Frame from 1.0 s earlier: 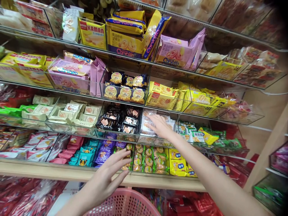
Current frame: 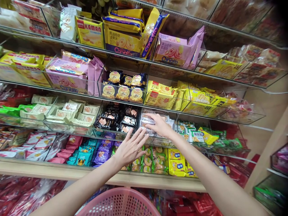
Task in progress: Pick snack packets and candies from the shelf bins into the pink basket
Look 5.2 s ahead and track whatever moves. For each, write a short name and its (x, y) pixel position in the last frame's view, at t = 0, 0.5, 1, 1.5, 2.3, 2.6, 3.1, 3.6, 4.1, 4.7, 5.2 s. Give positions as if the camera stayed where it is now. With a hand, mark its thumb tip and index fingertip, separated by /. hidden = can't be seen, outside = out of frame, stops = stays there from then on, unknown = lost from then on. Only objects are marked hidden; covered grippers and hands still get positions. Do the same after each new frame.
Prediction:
white wafer snack packets: (149, 119) (153, 118) (171, 146) (162, 176) (156, 184) (157, 186) (154, 215) outside outside outside outside
white wafer snack packets: hidden hidden (149, 118) (149, 118) (149, 119) (149, 120) (152, 193) outside outside outside outside
left hand: (147, 152)/(149, 135) (149, 147)/(149, 135) (144, 131)/(146, 132) (147, 131)/(148, 129) (149, 128)/(150, 126) (149, 124)/(150, 122) (153, 187)/(154, 181) outside outside outside outside
right hand: (146, 124)/(144, 115) (151, 120)/(152, 111) (171, 141)/(169, 137) (162, 168)/(159, 167) (157, 176)/(155, 177) (157, 178)/(155, 179) (153, 192)/(145, 194) (152, 204)/outside (148, 209)/outside (162, 212)/outside outside/(159, 208)

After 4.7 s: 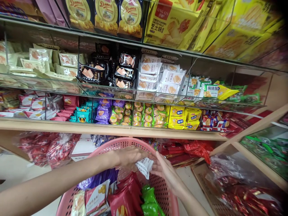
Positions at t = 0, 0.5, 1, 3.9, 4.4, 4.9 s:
white wafer snack packets: (144, 167) (145, 173) (145, 178) hidden hidden (150, 183)
white wafer snack packets: (145, 165) (146, 172) (146, 176) hidden hidden hidden
white wafer snack packet stack: (172, 77) (172, 77) (172, 77) (172, 77) (173, 71) (183, 136)
left hand: (136, 171)/(147, 161) (143, 169)/(146, 167) (140, 173)/(147, 172) (169, 77)/(170, 73) (174, 71)/(178, 65) (185, 139)/(183, 130)
right hand: (158, 153)/(151, 155) (158, 156)/(155, 149) (158, 156)/(155, 149) unknown

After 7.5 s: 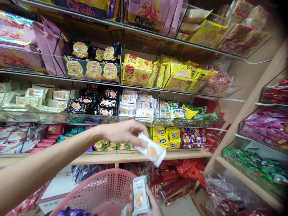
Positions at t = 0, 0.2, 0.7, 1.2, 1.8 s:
white wafer snack packet stack: hidden (142, 198) (134, 195) (132, 179) (136, 190)
white wafer snack packets: (151, 149) (138, 190) (133, 190) (133, 177) (136, 187)
left hand: (148, 147)/(147, 144) (140, 190)/(140, 179) (138, 183)/(135, 164) (142, 193)/(138, 182) (144, 199)/(141, 189)

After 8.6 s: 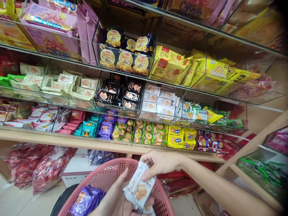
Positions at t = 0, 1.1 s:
white wafer snack packets: (140, 186) (138, 192)
left hand: (133, 168)/(151, 180) (132, 171)/(151, 187)
right hand: (144, 187)/(140, 175) (142, 204)/(140, 187)

